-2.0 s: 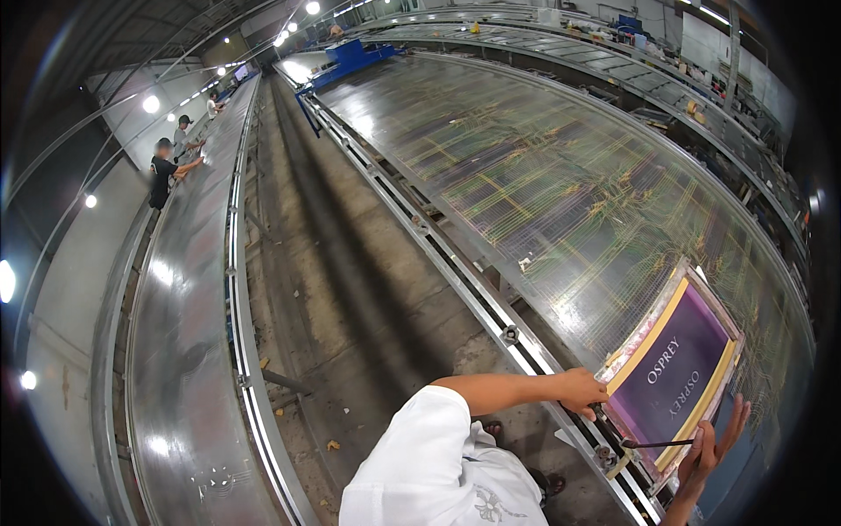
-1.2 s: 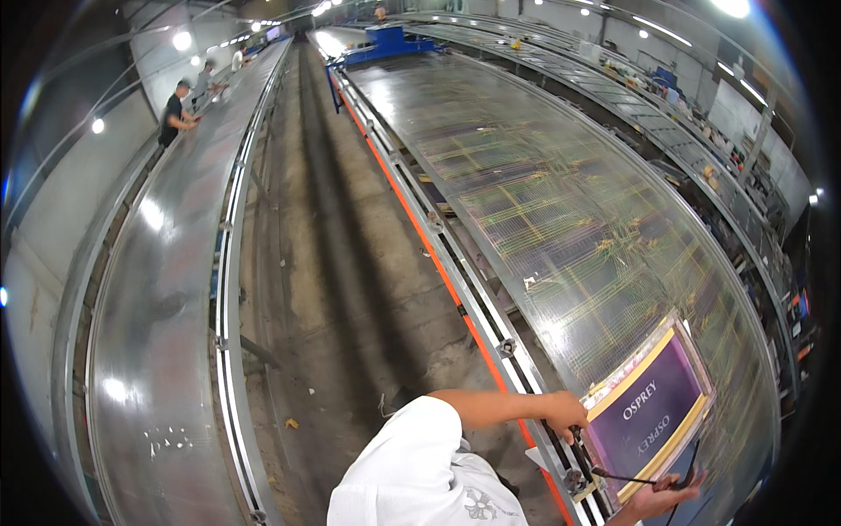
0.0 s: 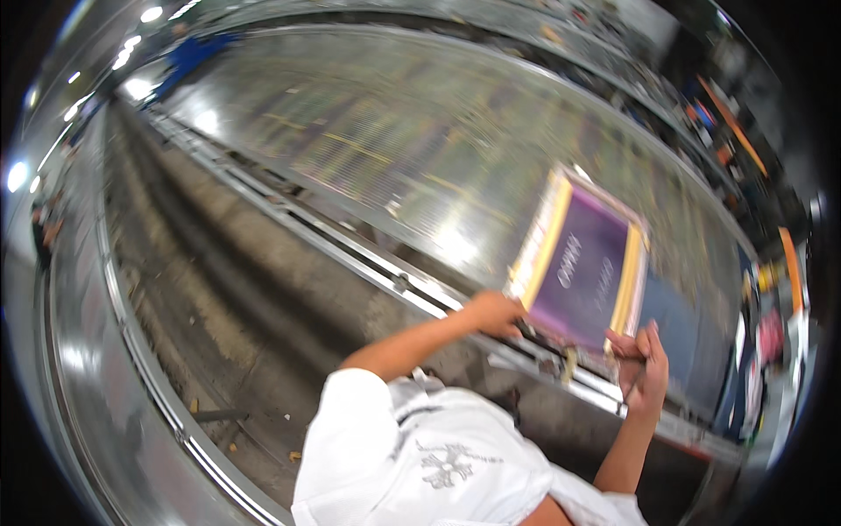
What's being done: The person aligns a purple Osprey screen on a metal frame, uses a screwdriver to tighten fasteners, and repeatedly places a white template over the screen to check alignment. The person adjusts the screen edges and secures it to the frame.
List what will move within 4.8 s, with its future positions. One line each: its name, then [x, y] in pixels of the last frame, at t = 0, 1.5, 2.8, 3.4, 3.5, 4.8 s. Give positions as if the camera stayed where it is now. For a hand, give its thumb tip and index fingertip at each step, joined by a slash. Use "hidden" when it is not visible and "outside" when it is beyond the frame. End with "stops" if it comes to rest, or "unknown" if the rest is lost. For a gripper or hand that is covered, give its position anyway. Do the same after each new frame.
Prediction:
dark metal T-handle socket wrench: hidden [473, 265] [453, 265] [448, 269] stops
orange-handled screwdriver: [523, 326] [470, 232] stops
left hand: [516, 335]/[523, 317] [459, 300]/[453, 300] [450, 303]/[444, 306] [444, 308]/[437, 307] stops
right hand: [663, 328]/[652, 352] [621, 333]/[638, 321] [559, 330]/[562, 302] [557, 323]/[558, 295] [559, 321]/[559, 294] [565, 285]/[567, 259]

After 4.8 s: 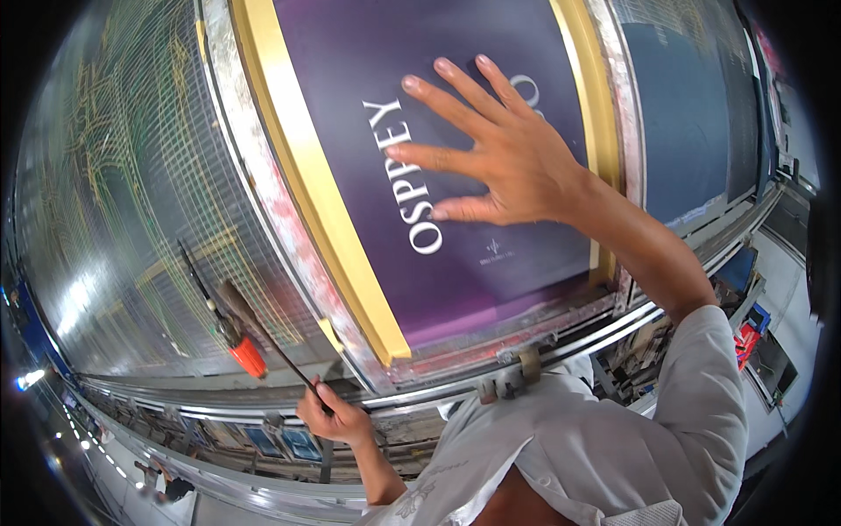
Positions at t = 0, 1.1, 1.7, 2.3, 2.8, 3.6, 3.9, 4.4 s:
purple Osprey printing screen in metal frame: [447, 145] [447, 145] [666, 81] [669, 90] [711, 121] stops
long white template strip: hidden hidden [433, 194] [433, 194] [393, 147] [435, 274] [460, 348] outside
left hand: [318, 386]/[315, 378] [333, 352]/[307, 347] [580, 261]/[519, 237] [631, 259]/[607, 231] [404, 294]/[372, 290] [426, 317]/[437, 303] [430, 342]/[442, 319] [459, 525]/[484, 483]
right hand: [438, 209]/[399, 152] [584, 164]/[611, 124] [714, 160]/[716, 126] [727, 180]/[735, 160] [623, 247]/[613, 226] [501, 323]/[527, 325] [524, 352]/[535, 353] [588, 504]/[578, 496]

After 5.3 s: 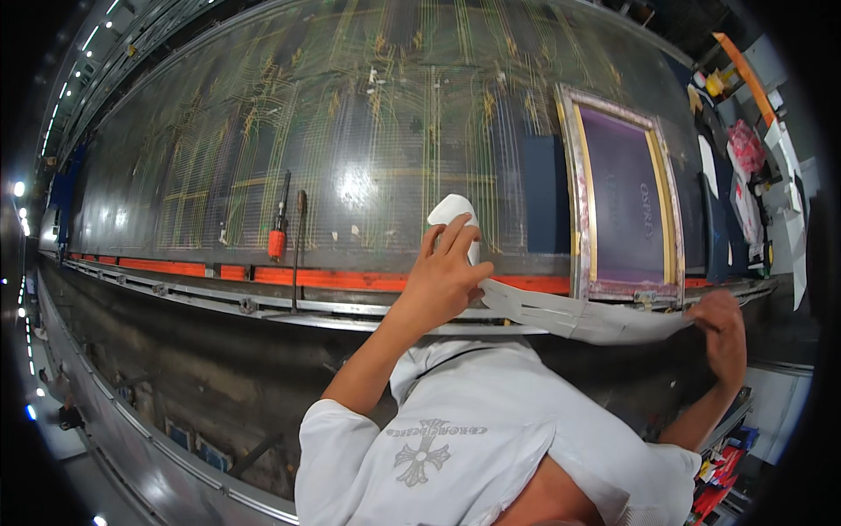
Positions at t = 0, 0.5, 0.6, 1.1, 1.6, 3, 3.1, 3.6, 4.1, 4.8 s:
long white template strip: [565, 316] [574, 263] [571, 262] [536, 296] [561, 166] [474, 143] [466, 134] [460, 140] [459, 131] [456, 122]
left hand: [474, 285]/[482, 274] [451, 279]/[470, 267] [459, 274]/[479, 263] [458, 271]/[471, 257] [465, 285]/[467, 274] [450, 266]/[444, 267] [446, 262]/[439, 258] [447, 258]/[442, 246] [441, 275]/[438, 260] [445, 269]/[442, 256]
right hand: [702, 321]/[696, 311] [715, 256]/[707, 245] [729, 246]/[719, 231] [693, 197]/[658, 146] [614, 114]/[620, 98] [496, 113]/[499, 118] [490, 102]/[493, 108] [473, 104]/[488, 112] [475, 95]/[486, 104] [474, 96]/[487, 104]

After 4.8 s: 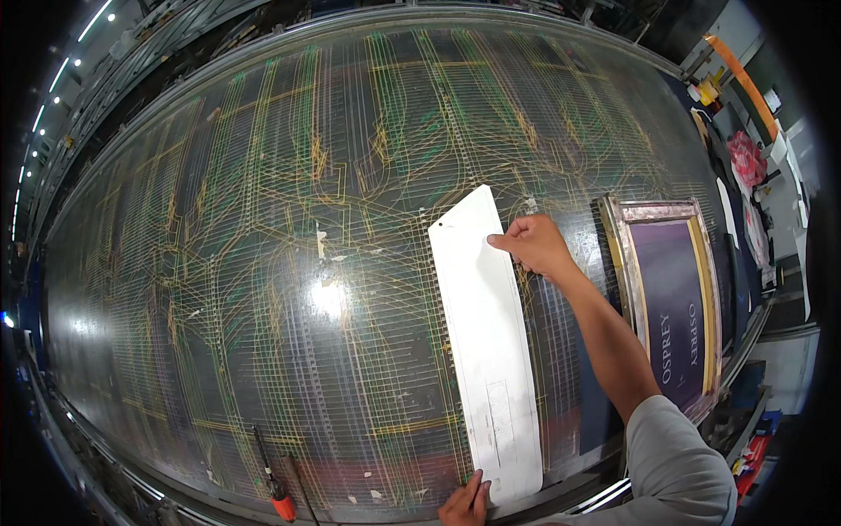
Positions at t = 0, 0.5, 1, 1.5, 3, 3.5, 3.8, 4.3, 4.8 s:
long white template strip: [490, 348] [491, 346] [491, 344] [494, 359] [495, 370] [489, 362] [486, 370] [484, 364] [486, 348]
right hand: [489, 240]/[509, 249] [491, 239]/[511, 248] [490, 231]/[510, 238] [488, 228]/[508, 231] [490, 218]/[511, 226] [474, 223]/[491, 227] [475, 227]/[491, 230] [477, 228]/[496, 234] [467, 217]/[485, 216]

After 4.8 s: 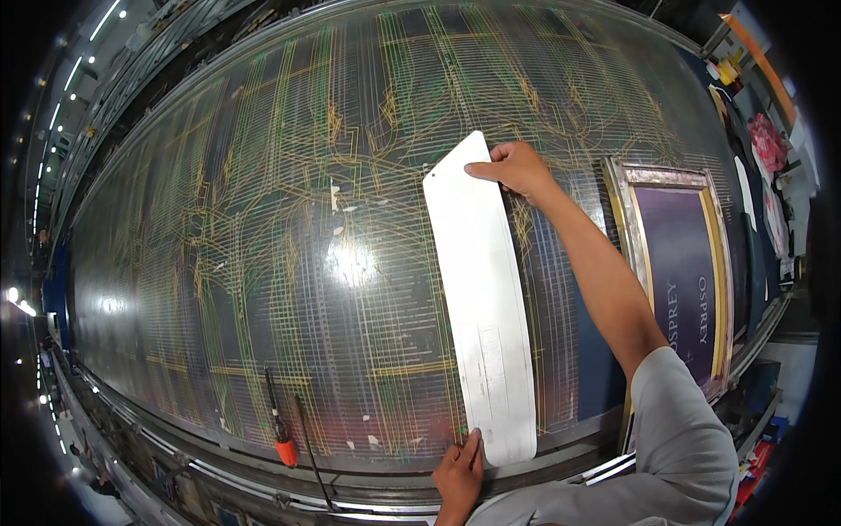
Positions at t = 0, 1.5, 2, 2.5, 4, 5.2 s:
long white template strip: [486, 300] [491, 304] [489, 303] [490, 299] [498, 312] [494, 327]
left hand: [478, 447]/[477, 431] [480, 455]/[481, 437] [481, 459]/[482, 436] [483, 465]/[480, 438] [492, 446]/[491, 426] [489, 442]/[486, 427]
right hand: [469, 175]/[488, 175] [450, 183]/[458, 170] [447, 187]/[457, 171] [451, 189]/[484, 148] [462, 171]/[470, 161] [463, 260]/[450, 224]

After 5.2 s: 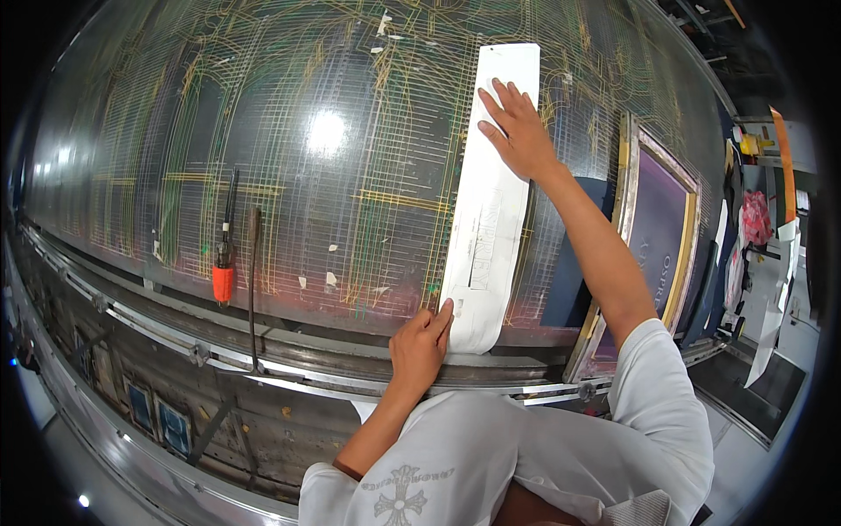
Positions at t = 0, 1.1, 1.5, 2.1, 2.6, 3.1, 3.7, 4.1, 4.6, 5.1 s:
purple Osprey printing screen in metal frame: [654, 250] [654, 250] [654, 250] [654, 250] [614, 252] [590, 227] [432, 204] [435, 207] [443, 215] [444, 205]
left hand: [448, 322]/[451, 302] [447, 328]/[449, 307] [447, 323]/[450, 302] [456, 285]/[457, 242] [569, 296]/[553, 276] [525, 302]/[487, 257] [324, 275]/[297, 244] [320, 288]/[291, 246] [320, 283]/[287, 238] [467, 301]/[484, 252]
right hand: [483, 125]/[481, 92] [523, 184]/[524, 163] [491, 274]/[485, 252] [467, 283]/[466, 248] [663, 314]/[663, 311] [636, 309]/[648, 296] [522, 295]/[554, 272] [520, 304]/[569, 273] [538, 266]/[576, 229] [538, 267]/[576, 229]

